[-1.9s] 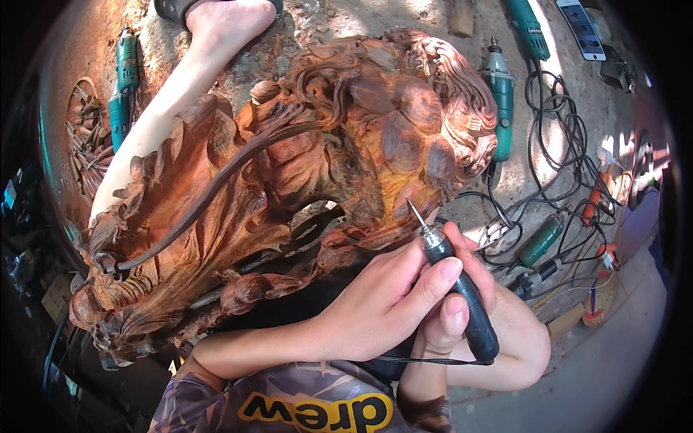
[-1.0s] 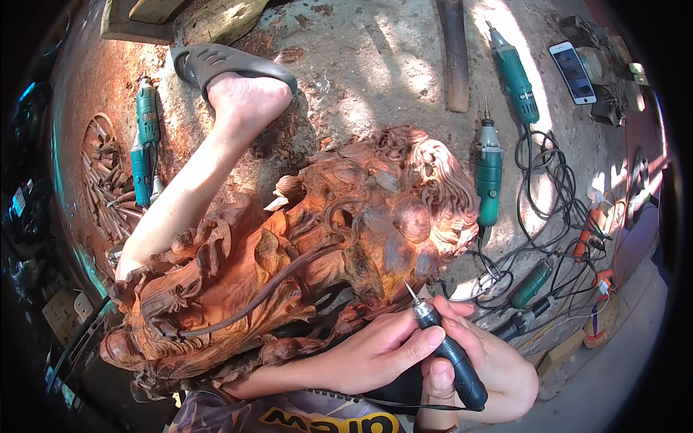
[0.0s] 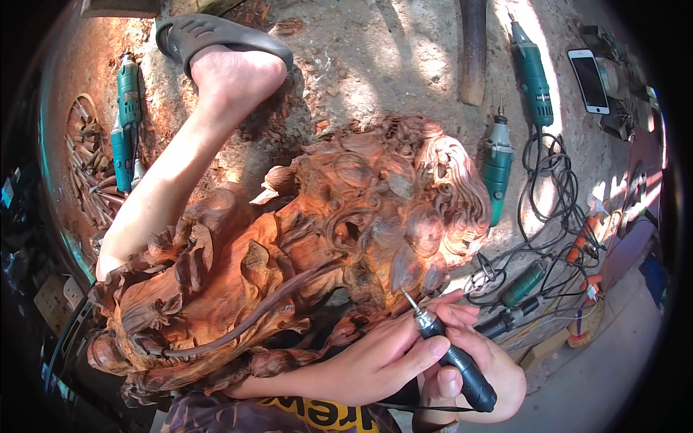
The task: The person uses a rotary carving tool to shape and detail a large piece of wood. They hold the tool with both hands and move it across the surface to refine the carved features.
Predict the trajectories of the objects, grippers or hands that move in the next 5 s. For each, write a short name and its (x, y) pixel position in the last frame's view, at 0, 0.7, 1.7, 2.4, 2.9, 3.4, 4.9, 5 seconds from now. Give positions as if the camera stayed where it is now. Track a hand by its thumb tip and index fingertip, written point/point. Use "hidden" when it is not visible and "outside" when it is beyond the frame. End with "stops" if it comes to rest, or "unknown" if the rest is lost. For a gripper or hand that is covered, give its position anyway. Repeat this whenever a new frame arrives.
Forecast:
black handheld rotary carving tool: (454, 358) (479, 356) (475, 348) (492, 349) (489, 335) (490, 327) (490, 333) (489, 333)
left hand: (443, 343)/(470, 319) (467, 358)/(487, 326) (457, 344)/(483, 306) (471, 357)/(503, 309) (470, 330)/(492, 303) (474, 321)/(494, 299) (473, 327)/(494, 297) (473, 329)/(496, 296)
right hand: (439, 380)/(442, 330) (460, 390)/(470, 325) (462, 374)/(465, 318) (481, 383)/(471, 326) (474, 363)/(466, 310) (478, 357)/(470, 301) (483, 361)/(474, 304) (480, 364)/(471, 310)

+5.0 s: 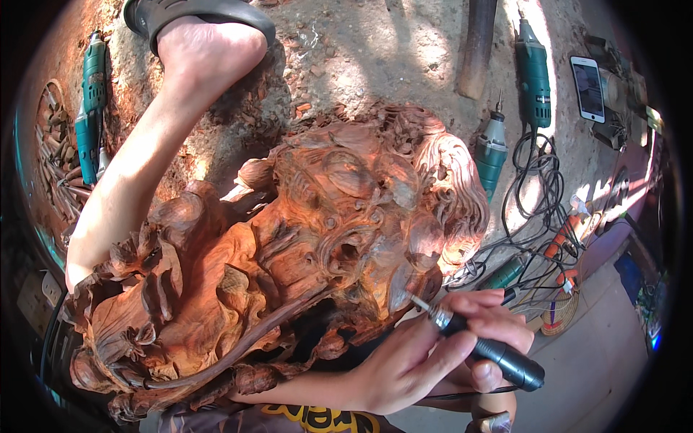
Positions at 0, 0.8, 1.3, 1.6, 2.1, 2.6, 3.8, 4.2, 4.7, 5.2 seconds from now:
black handheld rotary carving tool: (483, 347) (486, 338) (488, 332) (481, 356) (480, 351) (486, 338) (502, 375) (494, 369) (491, 359) (493, 335)
left hand: (467, 343)/(489, 307) (469, 335)/(489, 293) (466, 331)/(488, 285) (473, 346)/(502, 308) (473, 341)/(499, 301) (467, 333)/(487, 291) (461, 372)/(492, 313) (464, 368)/(498, 322) (470, 360)/(496, 312) (467, 328)/(492, 276)
right hand: (474, 379)/(466, 325) (475, 371)/(468, 313) (478, 365)/(470, 307) (469, 387)/(458, 334) (473, 379)/(463, 322) (475, 367)/(468, 311) (469, 391)/(466, 346) (464, 385)/(459, 341) (474, 394)/(465, 339) (483, 373)/(472, 305)

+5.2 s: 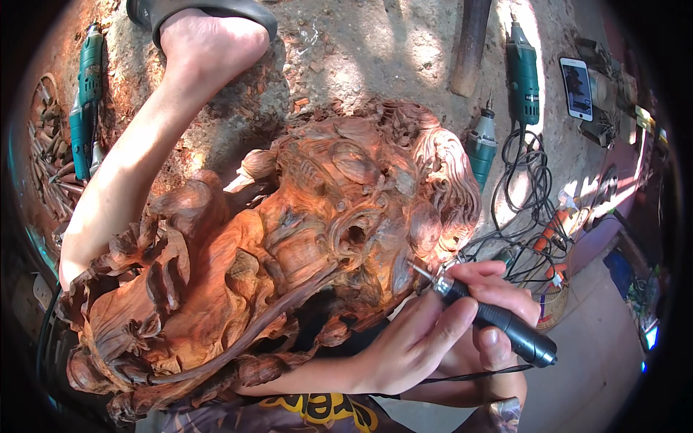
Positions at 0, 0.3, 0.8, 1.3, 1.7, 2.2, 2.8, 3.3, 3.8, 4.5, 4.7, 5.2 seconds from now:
black handheld rotary carving tool: (492, 315) (491, 324) (491, 315) (491, 311) (490, 311) (491, 327) (490, 312) (496, 308) (503, 324) (502, 313) (504, 321) (500, 324)
left hand: (467, 308)/(486, 262) (466, 318)/(486, 262) (467, 304)/(490, 270) (467, 305)/(490, 270) (465, 306)/(490, 271) (473, 315)/(498, 274) (470, 313)/(491, 268) (472, 309)/(496, 274) (480, 322)/(505, 284) (480, 312)/(508, 275) (479, 313)/(509, 275) (477, 317)/(507, 266)
right hand: (485, 350)/(470, 286) (481, 355)/(464, 299) (475, 347)/(464, 286) (477, 342)/(468, 283) (476, 339)/(467, 281) (480, 374)/(475, 306) (480, 349)/(466, 294) (493, 346)/(478, 286) (497, 354)/(469, 302) (503, 351)/(474, 293) (499, 363)/(471, 301) (489, 352)/(468, 294)

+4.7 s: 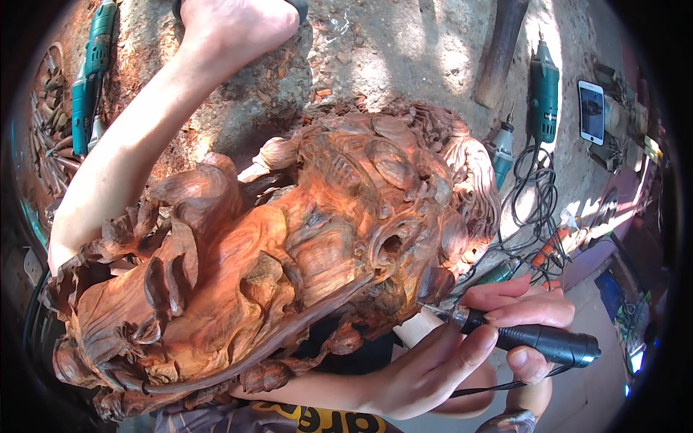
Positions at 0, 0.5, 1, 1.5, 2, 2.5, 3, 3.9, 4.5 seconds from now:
black handheld rotary carving tool: (520, 337) (516, 340) (511, 337) (510, 330) (503, 338) (501, 334) (501, 330) (496, 337) (493, 335)
left hand: (499, 328)/(523, 291) (498, 332)/(523, 282) (486, 330)/(511, 278) (487, 322)/(508, 274) (484, 325)/(506, 284) (487, 332)/(507, 291) (481, 323)/(503, 286) (480, 322)/(501, 287) (477, 321)/(494, 289)
right hand: (514, 377)/(491, 315) (504, 366)/(489, 309) (495, 368)/(485, 305) (493, 359)/(486, 295) (479, 363)/(488, 301) (482, 362)/(482, 302) (485, 354)/(485, 296) (478, 364)/(477, 305) (470, 363)/(476, 302)

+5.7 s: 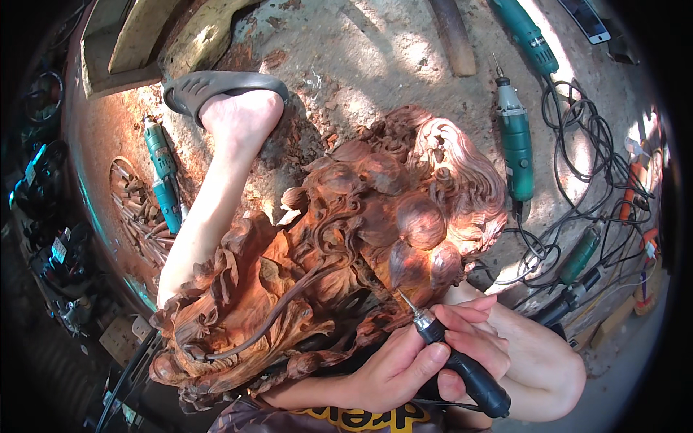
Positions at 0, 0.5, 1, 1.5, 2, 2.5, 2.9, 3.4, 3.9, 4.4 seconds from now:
black handheld rotary carving tool: (459, 363) (459, 364) (460, 357) (430, 399) (370, 387) (377, 382) (374, 380) (380, 381) stops
left hand: (444, 350)/(480, 320) (445, 351)/(480, 317) (444, 343)/(478, 310) (415, 383)/(455, 355) (327, 367)/(368, 368) (338, 363)/(376, 363) (336, 361)/(377, 362) (346, 365)/(382, 362) unknown
right hand: (441, 367)/(433, 327) (444, 362)/(449, 297) (448, 365)/(454, 327) (407, 391)/(422, 389) (429, 321)/(442, 297) (424, 315)/(440, 290) stops

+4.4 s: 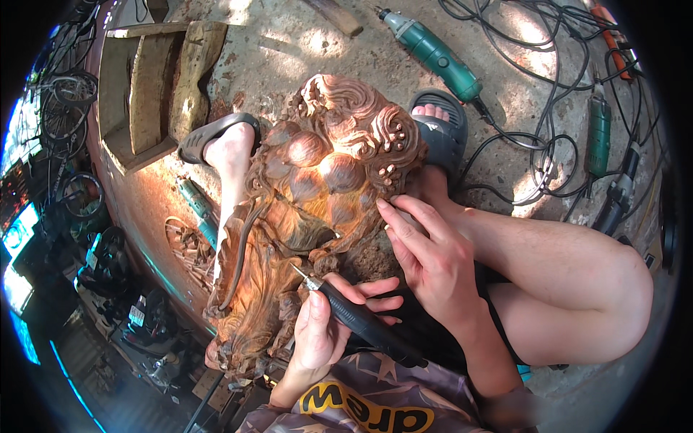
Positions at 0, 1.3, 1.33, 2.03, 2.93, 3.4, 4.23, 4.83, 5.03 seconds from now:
black handheld rotary carving tool: (353, 315) (398, 271) (398, 268) (396, 248) (390, 243) (407, 272) (377, 247) (400, 233) (397, 236)
left hand: (303, 293)/(354, 298) (374, 255)/(430, 200) (373, 250)/(428, 198) (375, 238)/(415, 196) (369, 233)/(410, 199) (353, 238)/(423, 214) (354, 235)/(403, 196) (376, 217)/(419, 181) (371, 218)/(416, 184)
right hand: (395, 238)/(385, 203) (422, 314)/(396, 248) (424, 314)/(385, 245) (419, 302)/(376, 232) (410, 298)/(362, 222) (393, 301)/(388, 240) (402, 298)/(345, 221) (416, 296)/(367, 200) (416, 303)/(366, 208)

